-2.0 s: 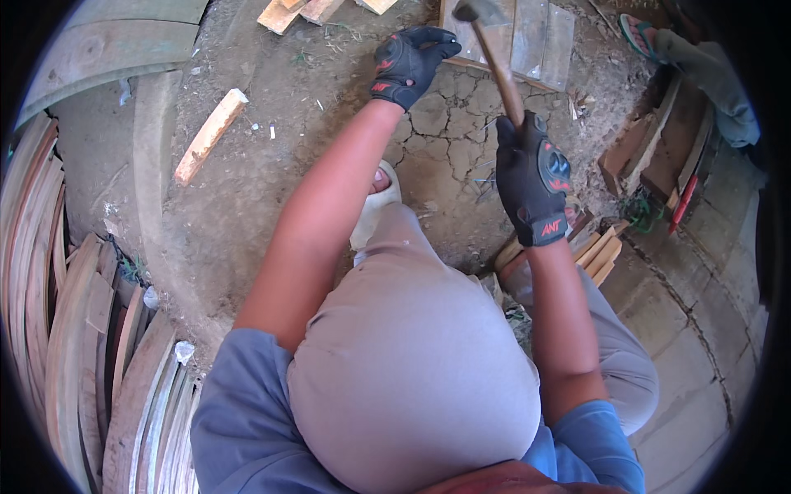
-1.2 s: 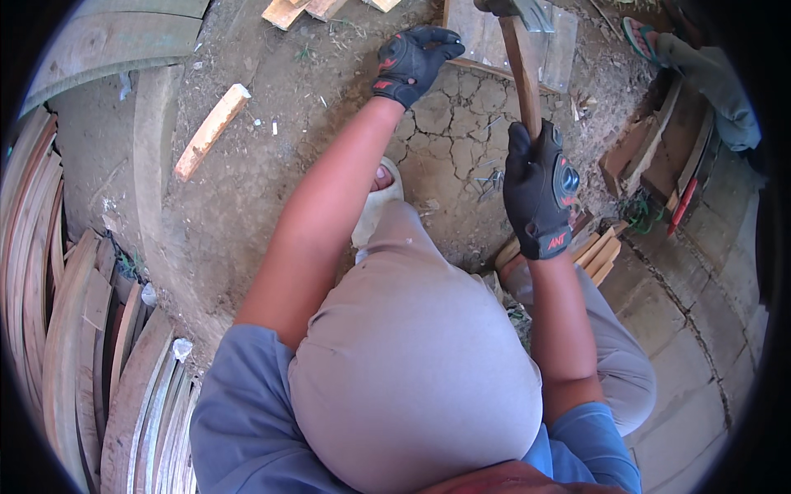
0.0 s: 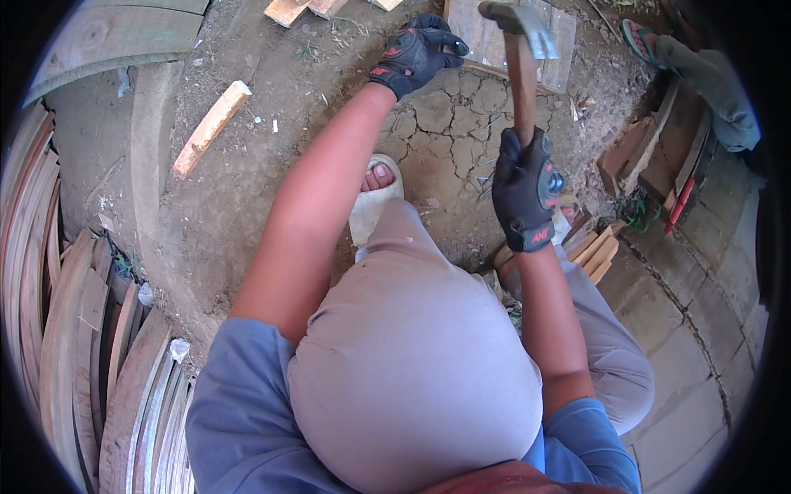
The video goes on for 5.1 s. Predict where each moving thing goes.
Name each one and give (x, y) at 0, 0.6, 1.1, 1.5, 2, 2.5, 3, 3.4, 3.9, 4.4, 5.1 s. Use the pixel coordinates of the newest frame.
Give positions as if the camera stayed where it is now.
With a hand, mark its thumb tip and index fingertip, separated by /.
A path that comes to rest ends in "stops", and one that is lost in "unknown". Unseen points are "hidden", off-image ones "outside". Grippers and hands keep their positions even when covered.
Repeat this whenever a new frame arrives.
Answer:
claw hammer with wooden handle: (522, 74) (528, 73) (485, 81) (481, 76) (567, 112) (562, 42) (607, 113) (596, 90) (643, 104) (642, 99) (681, 115)
wooden box of grey nailed slats: (507, 37) (507, 37) (507, 37) (507, 37) (510, 38) (486, 46) (511, 53) (510, 25) (502, 17) (510, 11) (507, 10)
left hand: (458, 63)/(459, 49) (457, 66)/(458, 52) (456, 62)/(457, 46) (454, 61)/(454, 44) (510, 15)/outside (476, 102)/(434, 66) (509, 91)/(522, 40) (522, 79)/(530, 24) (512, 77)/(531, 30) (511, 73)/(528, 28) (510, 73)/(524, 25)
right hand: (503, 132)/(514, 140) (509, 135)/(521, 142) (485, 135)/(499, 141) (483, 131)/(496, 134) (542, 137)/(536, 151) (551, 55)/(542, 65) (581, 135)/(570, 144) (585, 127)/(589, 138) (604, 129)/(604, 140) (606, 123)/(606, 132) (640, 127)/(640, 141)

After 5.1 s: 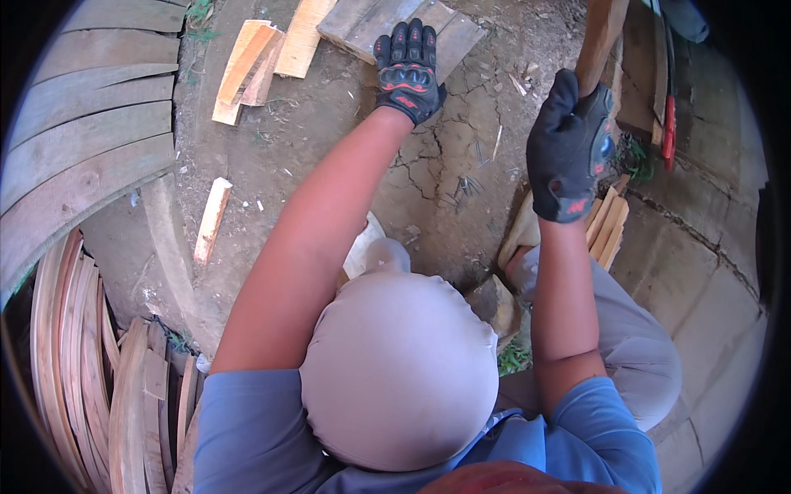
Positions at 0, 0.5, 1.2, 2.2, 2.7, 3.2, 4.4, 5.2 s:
claw hammer with wooden handle: (601, 35) (525, 60) (594, 59) (514, 61) (525, 77) (628, 151) (602, 124) (595, 119)
wooden box of grey nailed slats: (403, 25) (415, 21) (408, 20) (410, 18) (418, 20) (412, 25) (416, 41) (416, 41)
left hand: (441, 81)/(428, 29) (450, 80)/(443, 29) (444, 79)/(435, 27) (448, 78)/(439, 23) (463, 78)/(440, 22) outside (477, 160)/(474, 135) (482, 160)/(478, 148)
right hand: (558, 76)/(572, 91) (524, 100)/(536, 106) (536, 95)/(545, 107) (513, 95)/(525, 105) (534, 114)/(541, 122) (660, 203)/(664, 190) (627, 157)/(634, 171) (622, 155)/(623, 163)

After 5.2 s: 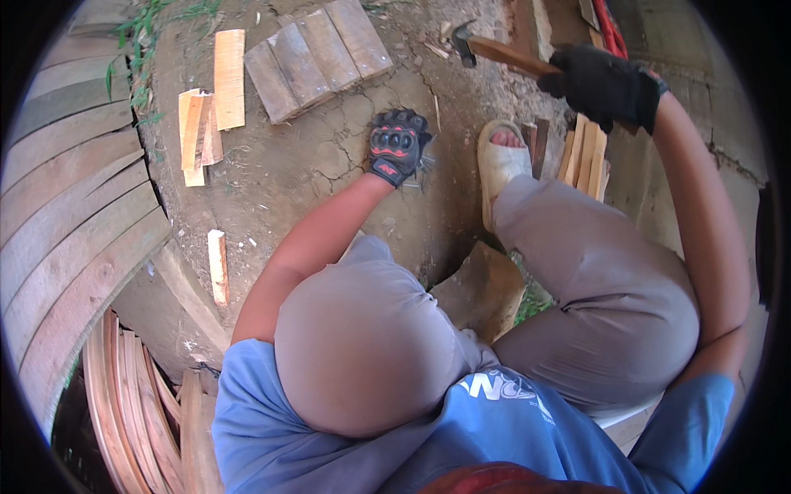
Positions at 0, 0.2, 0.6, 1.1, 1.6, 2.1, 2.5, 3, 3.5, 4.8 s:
claw hammer with wooden handle: (507, 57) (500, 59) (503, 59) (499, 59) outside outside outside (345, 20) (347, 13) outside
left hand: (429, 137)/(422, 127) (427, 133)/(420, 128) (314, 10)/(304, 5) (319, 7)/(311, 6) (328, 7)/(321, 6) (333, 9)/(323, 6) (332, 11)/(323, 10) (337, 12)/(326, 12) (291, 44)/(273, 30) (296, 40)/(279, 29)
right hand: (548, 82)/(557, 88) (539, 86)/(559, 93) (542, 87)/(559, 94) (539, 87)/(557, 94) (452, 7)/(477, 9) (366, 34)/(388, 33) (359, 33)/(384, 35) (369, 47)/(392, 52) (367, 50)/(387, 50) (367, 34)/(393, 40)

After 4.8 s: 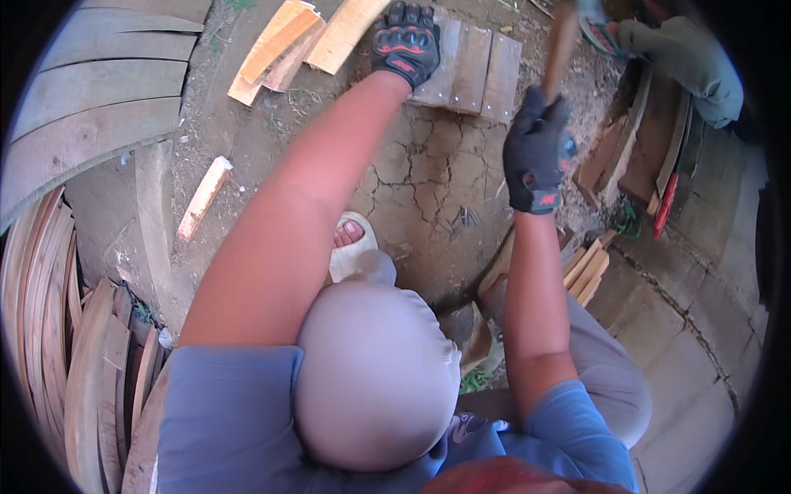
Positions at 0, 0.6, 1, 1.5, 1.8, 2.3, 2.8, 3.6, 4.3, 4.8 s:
claw hammer with wooden handle: (561, 49) (604, 87) (625, 89) (518, 73) (644, 49) (671, 53) (680, 42) (527, 68) (512, 60) (515, 59)
left hand: (435, 31)/(425, 10) (446, 28)/(436, 7) (443, 28)/(435, 8) (450, 27)/(441, 8) (436, 28)/(425, 9) (439, 25)/(431, 6) (438, 25)/(428, 7) (451, 22)/(441, 2) stops
right hand: (531, 92)/(539, 110) (546, 110)/(549, 110) (543, 109)/(548, 116) (511, 108)/(522, 118) (572, 77)/(566, 85) (586, 63)/(587, 72) (618, 45)/(605, 62) (516, 102)/(527, 116) (508, 99)/(520, 115) (508, 92)/(521, 107)

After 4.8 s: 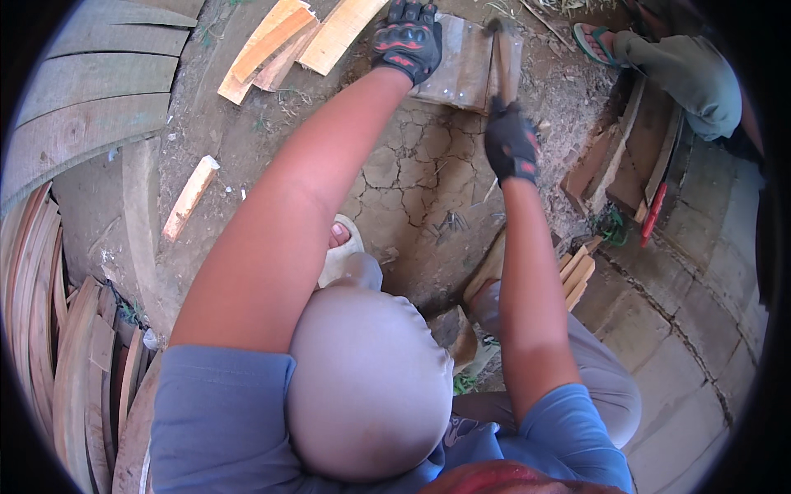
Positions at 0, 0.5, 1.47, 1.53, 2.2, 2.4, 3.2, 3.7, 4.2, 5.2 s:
claw hammer with wooden handle: (503, 64) (587, 204) (575, 211) (576, 211) (575, 211) (576, 209) (573, 209) (572, 210) (570, 210) (507, 10)
left hand: (436, 27)/(426, 5) (428, 57)/(419, 36) (427, 210)/(449, 196) (427, 210)/(449, 196) (427, 207)/(446, 204) (441, 207)/(453, 203) outside (383, 7)/(373, 6) (383, 8)/(371, 8) (398, 11)/(394, 12)
right hand: (495, 97)/(507, 112) (615, 242)/(622, 245) (584, 236)/(594, 252) (584, 235)/(593, 251) (584, 237)/(589, 250) (585, 237)/(588, 249) (582, 235)/(591, 247) (582, 236)/(588, 246) (582, 236)/(589, 246) (543, 66)/(557, 79)

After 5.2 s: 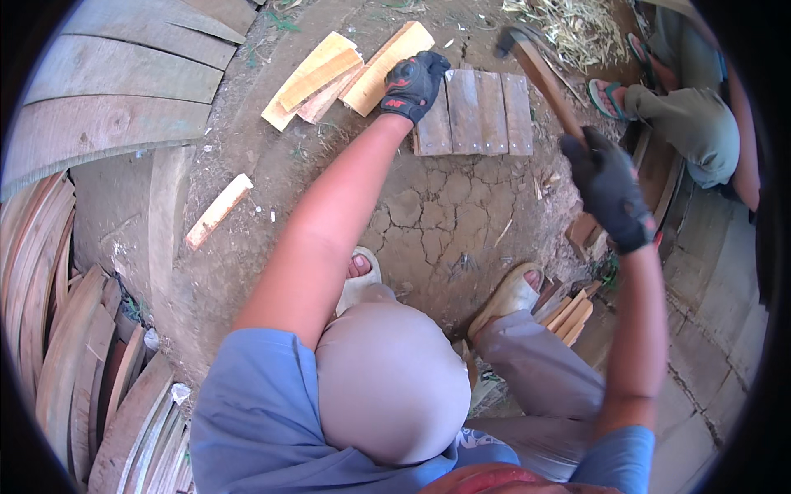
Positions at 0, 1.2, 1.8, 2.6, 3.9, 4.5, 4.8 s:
claw hammer with wooden handle: (544, 83) (489, 64) (466, 94) (467, 97) (515, 85) (501, 71) (501, 76)
left hand: (444, 64)/(440, 63) (441, 70)/(441, 69) (444, 71)/(443, 68) (446, 72)/(444, 69) (484, 158)/(497, 144) (483, 152)/(500, 135) (483, 154)/(493, 140)
right hand: (567, 139)/(576, 148) (490, 137)/(500, 134) (472, 140)/(486, 145) (475, 142)/(489, 141) (486, 141)/(501, 130) (484, 130)/(496, 136) (481, 131)/(495, 134)

